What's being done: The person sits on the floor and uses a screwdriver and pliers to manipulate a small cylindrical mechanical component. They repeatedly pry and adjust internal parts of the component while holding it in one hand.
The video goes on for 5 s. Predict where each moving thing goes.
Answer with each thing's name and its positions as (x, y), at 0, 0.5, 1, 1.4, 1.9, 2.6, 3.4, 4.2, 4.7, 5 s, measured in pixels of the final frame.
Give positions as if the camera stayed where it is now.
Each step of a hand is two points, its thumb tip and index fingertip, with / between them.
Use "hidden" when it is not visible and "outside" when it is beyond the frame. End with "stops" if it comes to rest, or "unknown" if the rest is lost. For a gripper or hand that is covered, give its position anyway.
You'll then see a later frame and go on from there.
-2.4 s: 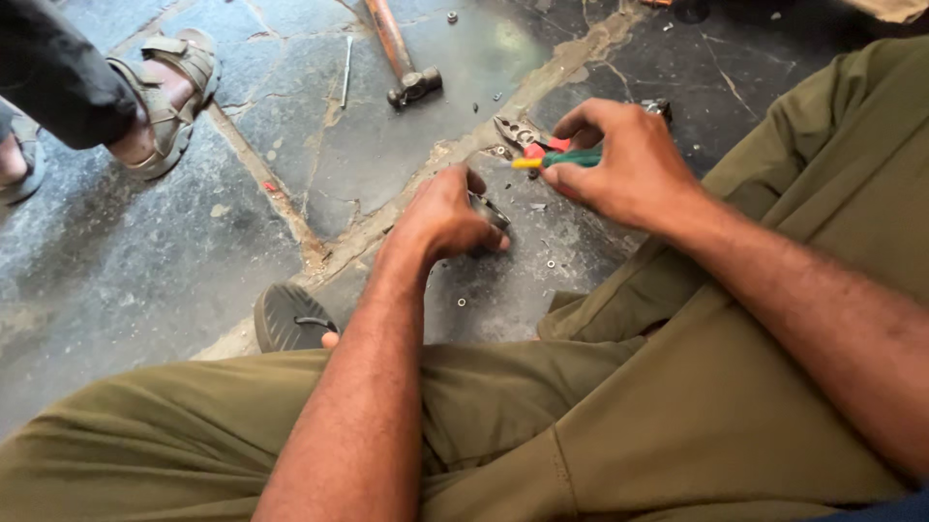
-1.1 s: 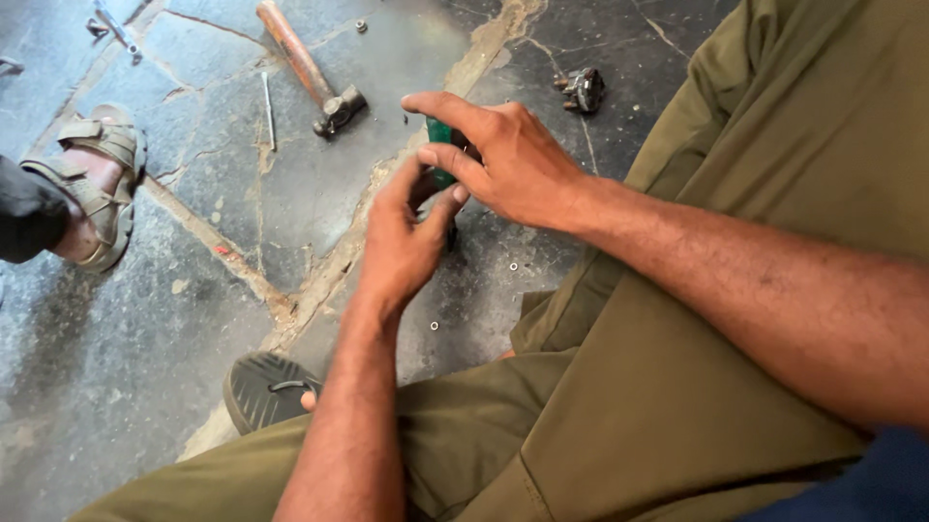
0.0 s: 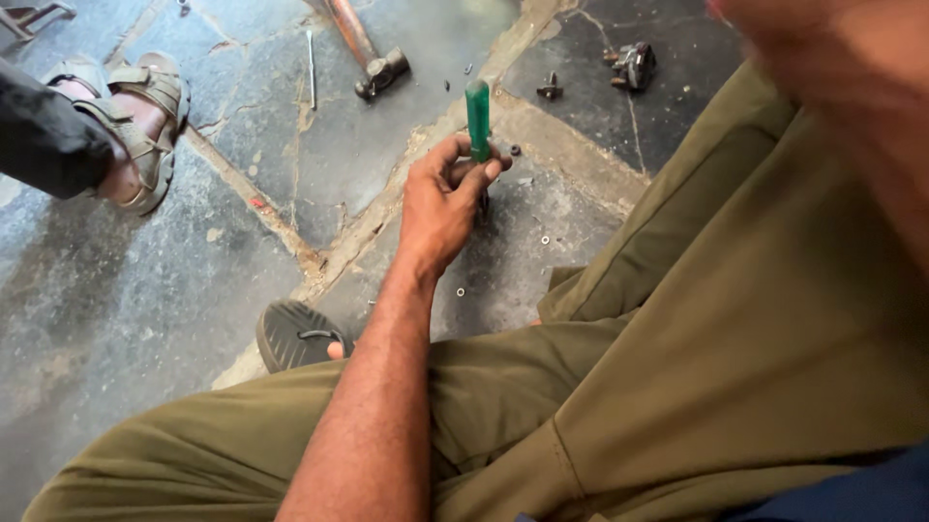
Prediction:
green and yellow screwdriver: (480, 152) (482, 162) (485, 159) (485, 166) (521, 146) (517, 65) (503, 128) (506, 128) (520, 121) (501, 114)
red-handled pliers: (716, 9) (633, 48) (573, 77) (536, 94) (545, 133) stops
cylindrical metal component: (480, 207) (480, 207) (480, 207) (480, 207) (478, 218) (398, 124) (410, 143) (440, 134) (449, 128) (420, 114)
left hand: (496, 167)/(492, 155) (500, 174)/(499, 163) (503, 176)/(499, 164) (500, 183)/(495, 173) (475, 258)/(481, 195) (452, 142)/(375, 117) (454, 147)/(416, 134) (487, 149)/(446, 124) (487, 155)/(460, 120) (477, 127)/(431, 97)

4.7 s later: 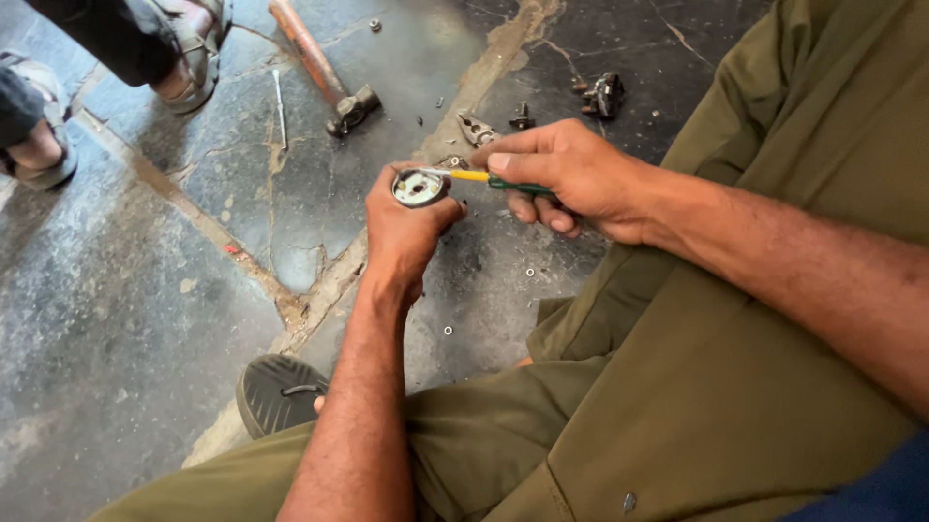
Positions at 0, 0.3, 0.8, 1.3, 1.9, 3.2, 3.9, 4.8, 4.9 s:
green and yellow screwdriver: (489, 178) (469, 177) (520, 112) (504, 128) (515, 120) (498, 162) (517, 174) (475, 183) (472, 189)
cylindrical metal component: (420, 188) (389, 180) (465, 187) (475, 208) (434, 190) (435, 195) (437, 234) (443, 226) (442, 228)
left hand: (459, 208)/(430, 175) (447, 184)/(400, 157) (513, 213)/(484, 168) (526, 243)/(438, 130) (500, 196)/(444, 163) (435, 205)/(427, 158) (477, 247)/(420, 203) stops
right hand: (496, 163)/(475, 158) (482, 168)/(464, 182) (480, 135)/(482, 137) (480, 167)/(480, 167) (478, 145)/(477, 143) (498, 189)/(471, 193) (513, 172)/(519, 147) (459, 171)/(464, 141) (454, 178)/(458, 145)

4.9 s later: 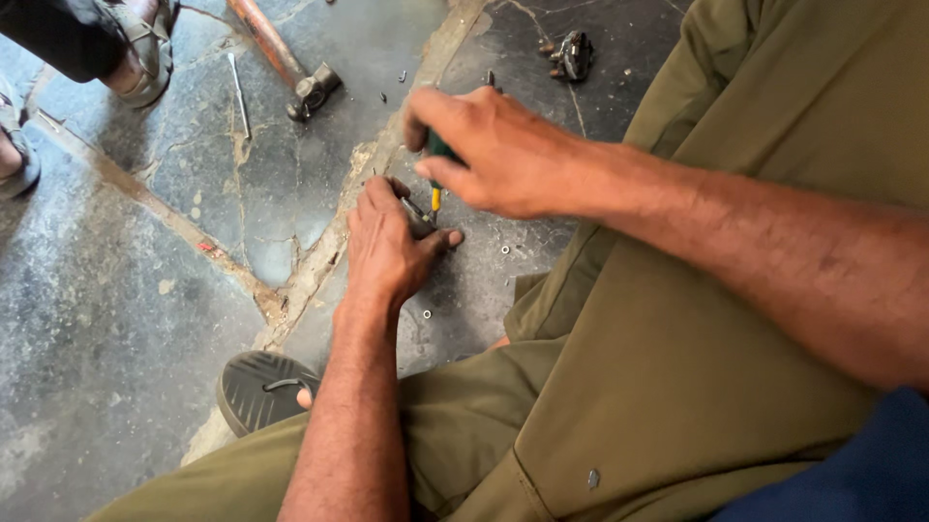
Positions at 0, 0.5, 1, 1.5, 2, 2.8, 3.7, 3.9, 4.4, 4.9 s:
green and yellow screwdriver: (437, 177) (434, 177) (432, 177) (441, 186) (435, 198) (508, 131) (343, 139) (366, 143) (355, 145) (360, 148)
red-handled pliers: (484, 172) (484, 172) (484, 172) (484, 172) (484, 172) (484, 172) (484, 172) (484, 172) (484, 172) (491, 136)
cylindrical metal component: (415, 218) (413, 215) (400, 206) (403, 206) (405, 205) (419, 212) (419, 212) (419, 217) (416, 225) (419, 233)
left hand: (458, 238)/(395, 193) (446, 224)/(398, 192) (442, 208)/(392, 172) (446, 218)/(406, 173) (450, 212)/(415, 173) (461, 205)/(425, 122) (373, 156)/(369, 144) (386, 165)/(380, 153) (380, 166)/(372, 147) (388, 174)/(378, 152)
right hand: (417, 167)/(418, 132) (454, 230)/(443, 210) (426, 172)/(436, 153) (453, 190)/(445, 168) (437, 201)/(431, 180) (497, 96)/(524, 103) (463, 217)/(411, 98) (458, 233)/(426, 157) (449, 237)/(458, 177) (511, 194)/(510, 127)

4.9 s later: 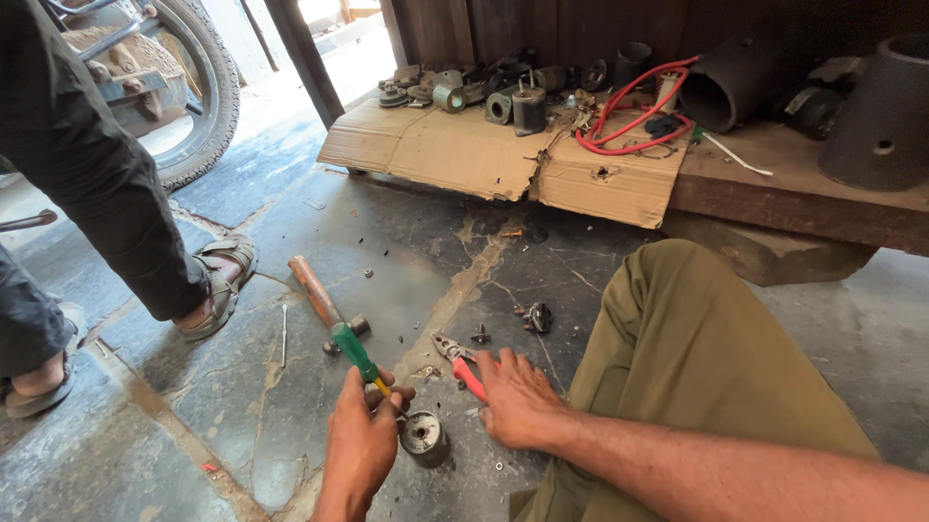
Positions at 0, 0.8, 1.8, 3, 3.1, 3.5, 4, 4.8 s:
green and yellow screwdriver: (373, 377) (362, 372) (330, 358) (308, 373) (307, 372) (309, 374) (340, 368) (385, 381)
red-handled pliers: (470, 371) (503, 360) (499, 359) (481, 372) (483, 364) (471, 380) (515, 378) (509, 377)
left hand: (392, 397)/(386, 380) (400, 397)/(379, 396) (335, 353)/(358, 361) (283, 361)/(296, 355) (285, 359)/(295, 352) (293, 358)/(295, 354) (340, 352)/(337, 340) (409, 381)/(378, 363)
right hand: (484, 416)/(483, 364) (480, 347)/(480, 350) (477, 341)/(470, 349) (457, 350)/(455, 356) (459, 362)/(455, 354) (445, 403)/(464, 381) (495, 360)/(499, 359) (493, 349)/(490, 358)

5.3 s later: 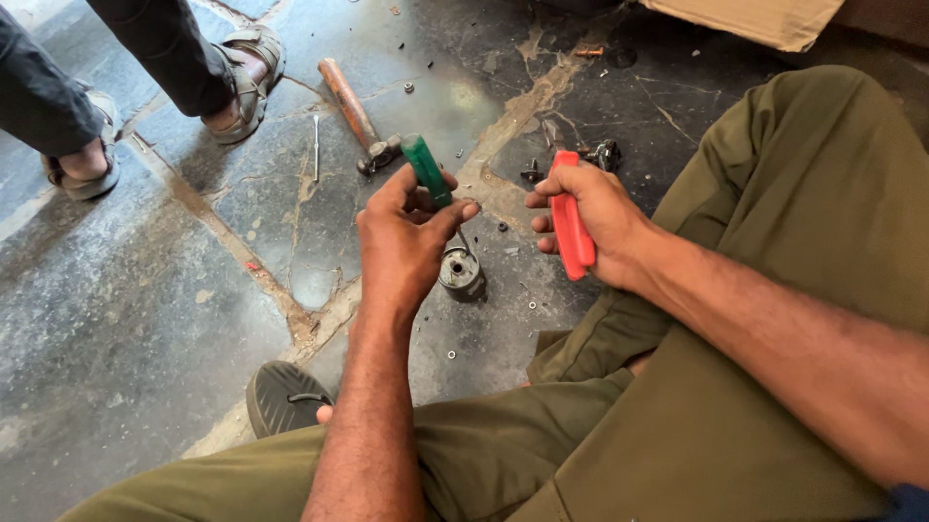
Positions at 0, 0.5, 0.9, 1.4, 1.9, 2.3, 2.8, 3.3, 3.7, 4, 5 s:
green and yellow screwdriver: (441, 197) (453, 198) (448, 200) (437, 205) (433, 204) (432, 204) (409, 195) (417, 213) (478, 215) (530, 135) (487, 170)
red-handled pliers: (568, 210) (607, 39) (514, 66) (520, 80) (508, 89) (488, 84) (465, 127) (525, 224) (541, 238) stops
cylindrical metal component: (462, 274) (462, 274) (462, 274) (462, 274) (462, 274) (462, 274) (462, 274) (462, 274) (462, 274) (466, 261) (430, 230)
left hand: (471, 206)/(452, 182) (481, 212)/(461, 192) (474, 216)/(456, 202) (467, 214)/(448, 202) (464, 210)/(441, 202) (463, 212)/(439, 201) (440, 197)/(418, 191) (442, 214)/(431, 211) (484, 261)/(451, 191) (485, 303)/(465, 242) (445, 248)/(418, 215)
right hand: (546, 185)/(541, 185) (558, 139)/(566, 68) (537, 146)/(502, 23) (519, 154)/(497, 38) (515, 160)/(482, 31) (498, 158)/(477, 48) (513, 193)/(459, 74) (521, 256)/(516, 178) (515, 149)/(516, 185) (590, 84)/(576, 128) (516, 129)/(506, 147)

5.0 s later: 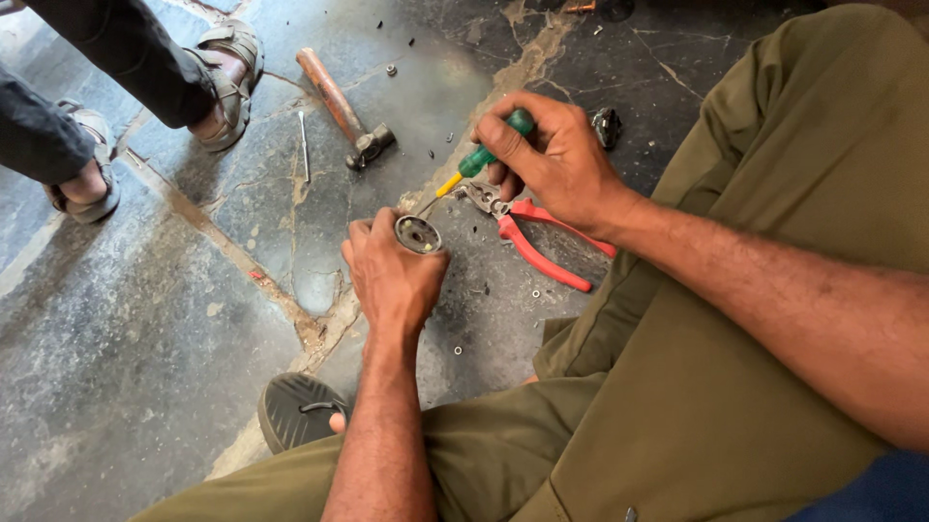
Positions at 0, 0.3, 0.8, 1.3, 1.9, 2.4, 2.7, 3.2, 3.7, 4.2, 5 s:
green and yellow screwdriver: (463, 173) (453, 186) (452, 216) (507, 156) (480, 207) (436, 232) (432, 237) (453, 176) (460, 199) (462, 195) (514, 163)
cylindrical metal component: (418, 235) (409, 235) (424, 242) (427, 223) (434, 235) (388, 225) (400, 227) (386, 219) (393, 222) (388, 216) (426, 192)
left hand: (435, 252)/(405, 220) (451, 248)/(425, 233) (436, 250)/(415, 222) (478, 234)/(424, 200) (460, 251)/(425, 213) (425, 224)/(392, 209) (427, 226)/(394, 210) (433, 217)/(402, 195) (427, 218)/(391, 201) (431, 218)/(404, 195) (472, 186)/(420, 185)
right hand: (488, 127)/(482, 145) (475, 160)/(469, 159) (453, 209)/(462, 186) (541, 76)/(542, 102) (485, 160)/(499, 147) (444, 265)/(439, 235) (449, 268)/(437, 238) (508, 145)/(481, 156) (484, 187)/(472, 180) (505, 181)/(476, 179) (543, 144)/(538, 150)

